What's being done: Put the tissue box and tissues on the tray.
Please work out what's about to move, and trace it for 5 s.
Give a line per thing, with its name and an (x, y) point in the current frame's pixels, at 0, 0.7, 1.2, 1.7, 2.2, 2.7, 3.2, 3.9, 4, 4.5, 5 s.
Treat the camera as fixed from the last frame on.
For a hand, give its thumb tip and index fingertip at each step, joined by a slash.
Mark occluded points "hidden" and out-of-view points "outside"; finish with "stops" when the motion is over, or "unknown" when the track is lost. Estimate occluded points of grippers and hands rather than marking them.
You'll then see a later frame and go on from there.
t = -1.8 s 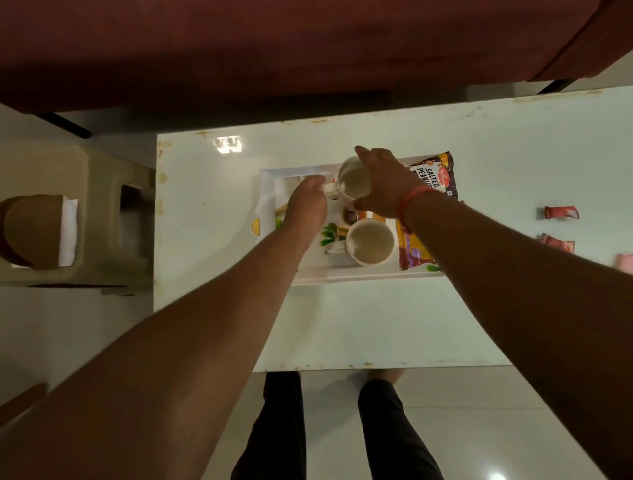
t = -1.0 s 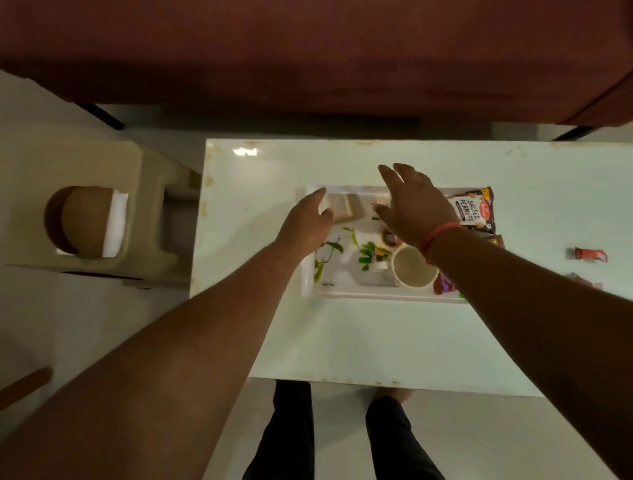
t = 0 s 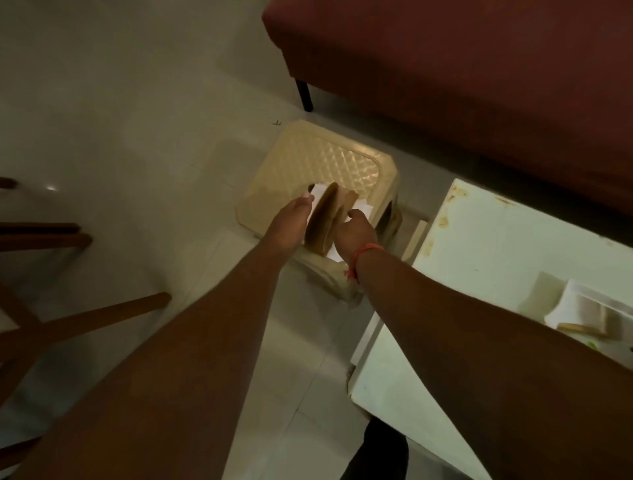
wooden tissue holder: (327, 218) (426, 230) (590, 342) (583, 346) stops
stack of white tissues: (341, 220) (341, 220) (341, 220) (341, 220) (341, 220) (335, 218) (345, 224) (453, 320) (482, 348) (606, 409) (627, 405)
left hand: (312, 194)/(316, 197) (415, 218)/(437, 228) (626, 344)/(629, 351) (628, 351)/outside (530, 308)/(513, 298) (336, 237)/(324, 218) (330, 238)/(324, 236) (445, 315)/(448, 315) (471, 340)/(475, 338) outside outside
right hand: (347, 221)/(350, 215) (427, 262)/(429, 234) (619, 382)/(617, 361) (614, 394)/(616, 362) (607, 375)/(624, 328) (394, 269)/(398, 250) (354, 230)/(363, 232) (496, 337)/(483, 315) (531, 369)/(513, 345) outside outside

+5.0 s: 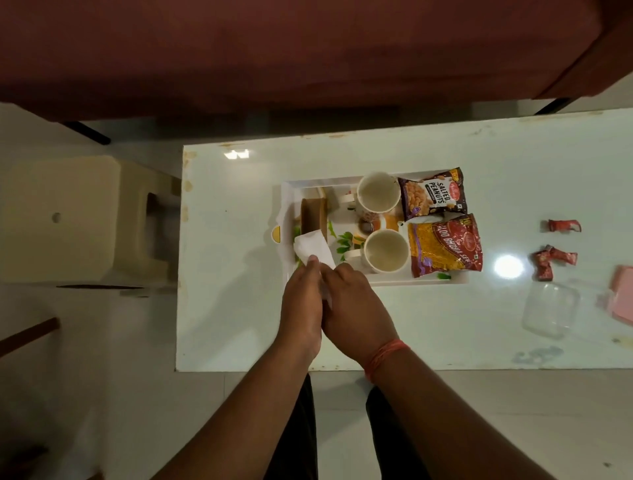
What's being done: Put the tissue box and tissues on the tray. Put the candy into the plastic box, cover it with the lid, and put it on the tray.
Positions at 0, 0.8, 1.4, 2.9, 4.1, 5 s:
stack of white tissues: (314, 252) (310, 235) (312, 237) (340, 229) stops
white printed serving tray: (374, 231) (374, 231) (374, 231) (399, 230) (397, 231) (394, 231)
left hand: (314, 260)/(327, 260) (304, 197)/(299, 187) (308, 188)/(303, 182) (298, 201)/(307, 216) (298, 207)/(306, 221) (544, 243)/(558, 201)
right hand: (319, 292)/(310, 266) (309, 261)/(314, 253) (310, 262)/(320, 257) (511, 194)/(482, 226) (500, 198)/(488, 221) (571, 248)/(581, 225)

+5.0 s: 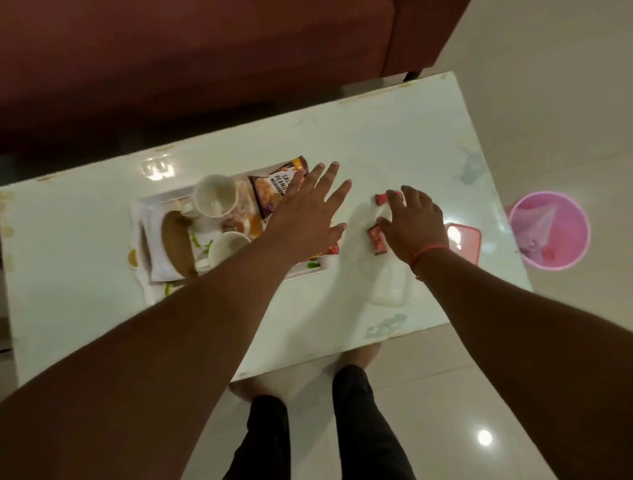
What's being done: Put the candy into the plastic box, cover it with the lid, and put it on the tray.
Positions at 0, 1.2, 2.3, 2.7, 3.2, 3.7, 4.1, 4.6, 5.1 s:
red wrapped candy: (383, 199) (383, 199) (383, 199) (383, 199) (383, 199) (382, 220) (400, 220) (403, 290) (403, 290)
red wrapped candy: (377, 240) (403, 250) (420, 291) stops
red wrapped candy: hidden (425, 266) (420, 269) (420, 269) (403, 273) stops
clear plastic box: (388, 282) (388, 282) (407, 290) (406, 282) (401, 288) (403, 286) stops
left hand: (343, 222)/(347, 178) (406, 255)/(394, 258) (401, 300)/(397, 279) (389, 273)/(392, 262) (389, 276)/(392, 264) (366, 244)/(370, 236) (370, 249)/(373, 244) (367, 271)/(371, 266) (377, 261)/(380, 257)
right hand: (383, 219)/(391, 195) (422, 275)/(428, 274) (420, 233)/(418, 226) (417, 279)/(424, 260) (414, 279)/(414, 268) (382, 223)/(389, 206) (403, 225)/(404, 215) (431, 269)/(437, 246) (436, 255)/(467, 236)

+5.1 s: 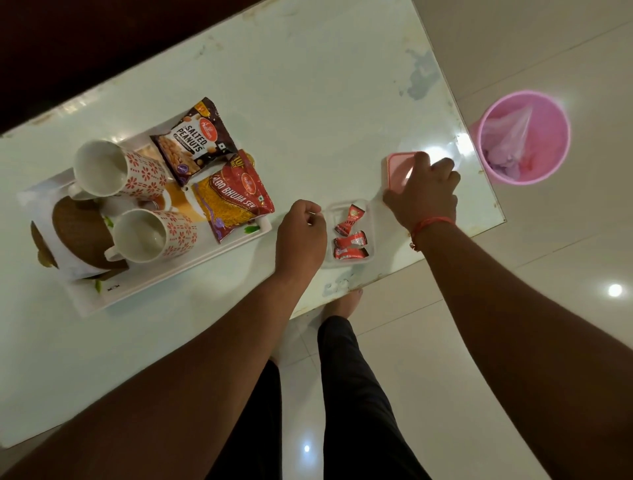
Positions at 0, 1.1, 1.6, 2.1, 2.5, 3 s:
clear plastic box: (349, 233) (352, 237) (351, 237) (350, 237) (351, 235) (302, 149)
pink plastic lid: (404, 175) (353, 231) (352, 232) (349, 231) (351, 229) (298, 140)
left hand: (315, 213)/(319, 206) (334, 198)/(340, 194) (335, 198)/(341, 197) (333, 199)/(328, 202) (330, 200)/(326, 210) (284, 152)/(280, 143)
right hand: (387, 192)/(421, 163) (378, 230)/(377, 227) (375, 230)/(371, 197) (360, 234)/(372, 201) (364, 233)/(372, 197) (325, 146)/(320, 100)

